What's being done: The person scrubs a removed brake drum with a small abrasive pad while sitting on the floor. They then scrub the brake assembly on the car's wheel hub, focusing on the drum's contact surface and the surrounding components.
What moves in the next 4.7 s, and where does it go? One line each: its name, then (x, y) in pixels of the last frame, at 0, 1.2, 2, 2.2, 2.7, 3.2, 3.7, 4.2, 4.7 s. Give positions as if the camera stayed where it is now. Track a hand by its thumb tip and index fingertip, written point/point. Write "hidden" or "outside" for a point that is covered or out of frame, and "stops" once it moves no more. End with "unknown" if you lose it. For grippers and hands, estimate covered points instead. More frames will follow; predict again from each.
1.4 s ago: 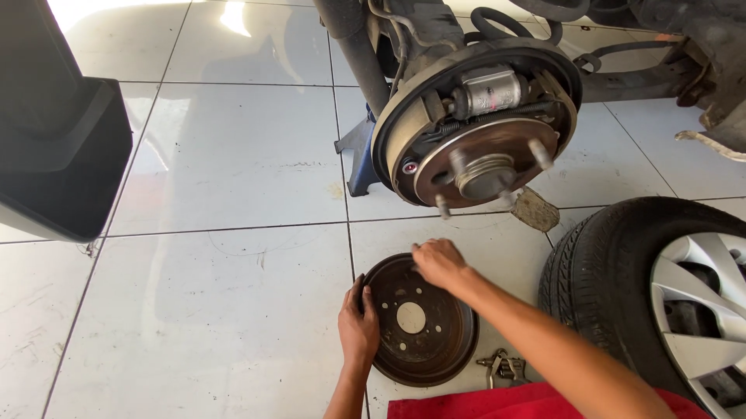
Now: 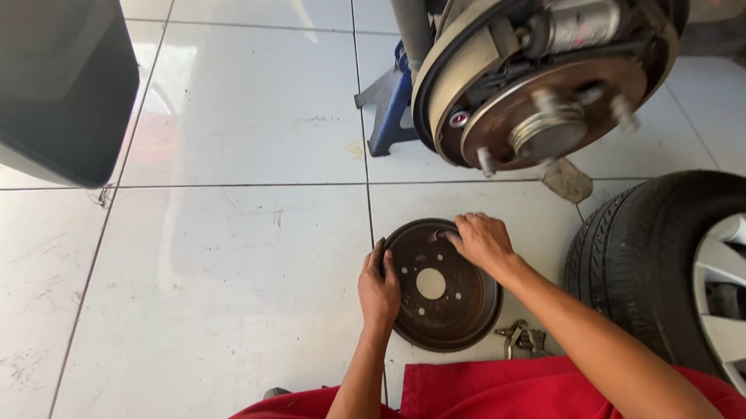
small abrasive pad: (438, 236) (456, 240) (452, 238) (480, 259) (463, 242) (451, 236) (438, 230) (432, 228) (431, 230)
right hand: (451, 236)/(463, 224) (473, 247)/(483, 232) (467, 244)/(479, 230) (474, 255)/(480, 235) (469, 246)/(482, 250) (460, 240)/(478, 241) (451, 231)/(460, 221) (440, 227)/(441, 216) (443, 230)/(452, 228)

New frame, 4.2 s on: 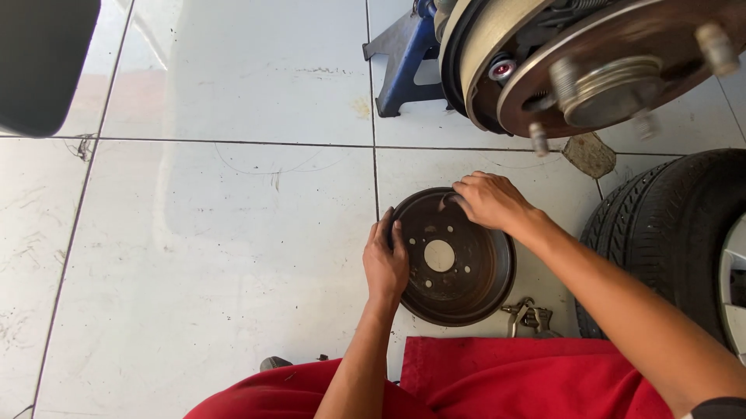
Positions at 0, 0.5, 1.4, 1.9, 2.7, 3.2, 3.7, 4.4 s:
dark round brake drum: (450, 256) (450, 260) (447, 261) (452, 260) (461, 266) (462, 268) (463, 259) (477, 261)
small abrasive pad: (446, 201) (444, 204) (417, 209) (434, 213) (458, 218) (472, 224) (466, 211) hidden
left hand: (396, 222)/(391, 209) (396, 224)/(392, 211) (391, 224)/(387, 213) (380, 227)/(391, 217) (412, 257)/(397, 244) (417, 246)/(397, 231) (426, 278)/(394, 270) (429, 245)/(418, 229)
right hand: (455, 201)/(456, 189) (457, 204)/(466, 203) (423, 211)/(412, 188) (405, 222)/(387, 184) (463, 222)/(487, 191) (475, 229)/(508, 211) (463, 216)/(499, 195) (447, 213)/(470, 186)

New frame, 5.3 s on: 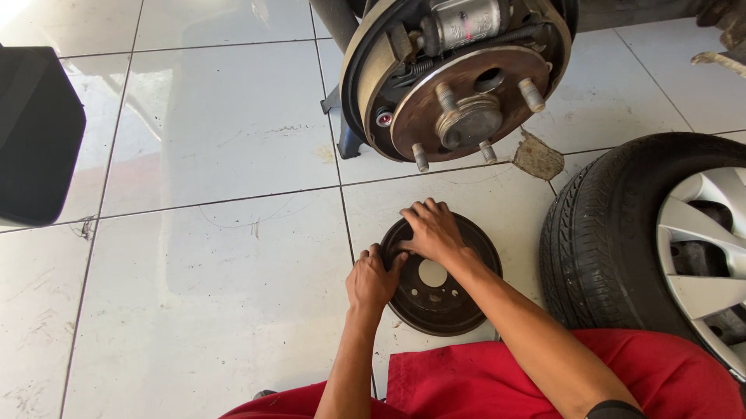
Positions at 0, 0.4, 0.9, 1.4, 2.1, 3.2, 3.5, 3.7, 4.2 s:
dark round brake drum: (439, 274) (431, 277) stops
small abrasive pad: hidden hidden hidden (401, 231) (397, 231) (414, 227) (412, 230) (421, 225) (404, 229)
left hand: (404, 255)/(380, 255) (380, 261)/(369, 260) (383, 261)/(371, 252) (391, 247)/(367, 234) (390, 245)/(367, 234) (372, 252)/(363, 239) (376, 280)/(358, 272) (383, 285)/(359, 284) (376, 254)/(362, 244)
right hand: (401, 248)/(405, 212) (389, 253)/(386, 217) (400, 229)/(398, 207) (400, 227)/(406, 206) (403, 227)/(404, 208) (419, 222)/(424, 196) (419, 225)/(431, 202) (426, 224)/(444, 195) (412, 224)/(440, 211)

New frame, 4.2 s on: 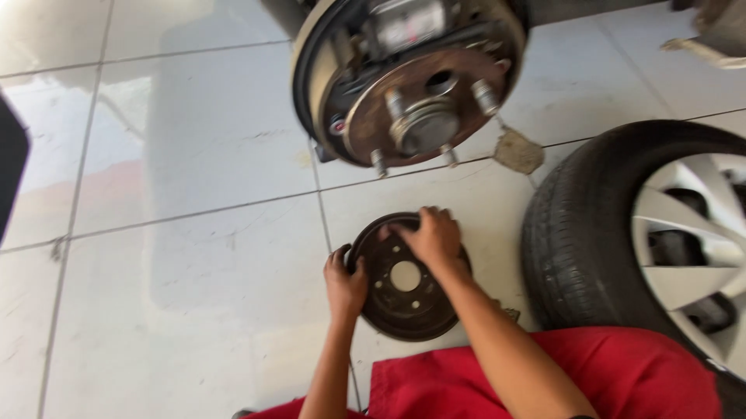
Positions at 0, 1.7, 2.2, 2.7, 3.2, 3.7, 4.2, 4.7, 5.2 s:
dark round brake drum: (409, 276) (393, 273) (404, 271) (396, 285) (392, 272) (402, 273) (401, 274) (397, 272) (385, 289)
right hand: (393, 227)/(421, 212) (356, 262)/(377, 220) (375, 243)/(401, 202) (370, 252)/(390, 208) (415, 232)/(435, 218) (409, 225)/(431, 207) (416, 227)/(443, 209) (411, 222)/(423, 214) (349, 250)/(364, 222)

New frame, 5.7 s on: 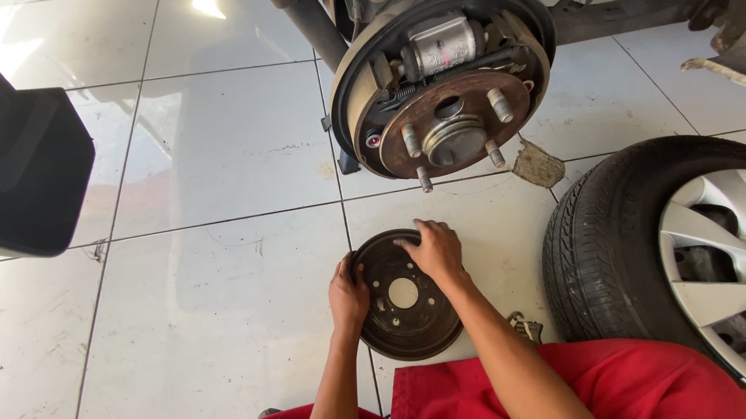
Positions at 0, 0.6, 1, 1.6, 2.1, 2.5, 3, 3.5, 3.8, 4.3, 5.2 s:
left hand: (359, 266)/(352, 254) (359, 263)/(352, 252) (359, 262)/(353, 252) (363, 259)/(355, 249) (368, 259)/(356, 249) (379, 264)/(355, 249) (371, 262)/(364, 248) (369, 262)/(366, 248) (378, 260)/(367, 262) (381, 264)/(369, 268) (385, 257)/(382, 252)
right hand: (396, 244)/(413, 224) (403, 243)/(415, 230) (400, 244)/(414, 237) (383, 249)/(402, 225) (376, 255)/(392, 227) (378, 248)/(392, 224) (373, 261)/(391, 230) (405, 248)/(417, 233) (403, 250)/(410, 237) (397, 257)/(401, 249) (399, 256)/(404, 245)

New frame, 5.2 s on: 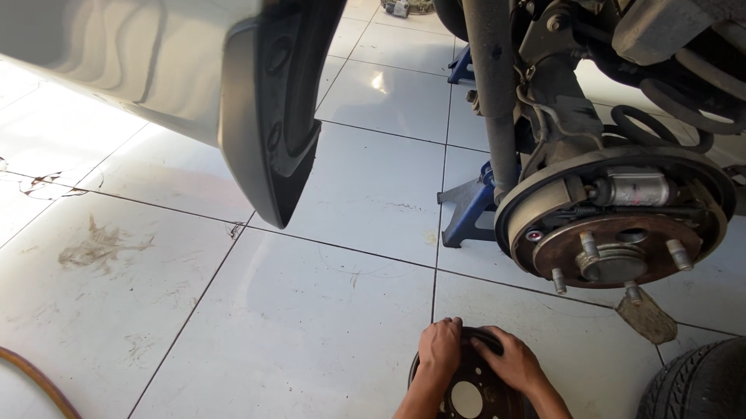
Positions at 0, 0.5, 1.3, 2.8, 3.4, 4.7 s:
dark round brake drum: (470, 386) (471, 393) (472, 397) (448, 380) (446, 383) (437, 372)
small abrasive pad: hidden hidden hidden (448, 325) (454, 312) (378, 315)
left hand: (455, 336)/(455, 330) (459, 341)/(456, 337) (468, 339)/(452, 332) (457, 329)/(437, 311) (449, 326)/(453, 311) (389, 320)/(392, 313)
right hand: (475, 341)/(479, 333) (474, 336)/(478, 335) (477, 330)/(478, 331) (496, 335)/(490, 336) (492, 334)/(486, 333) (381, 413)/(391, 388)

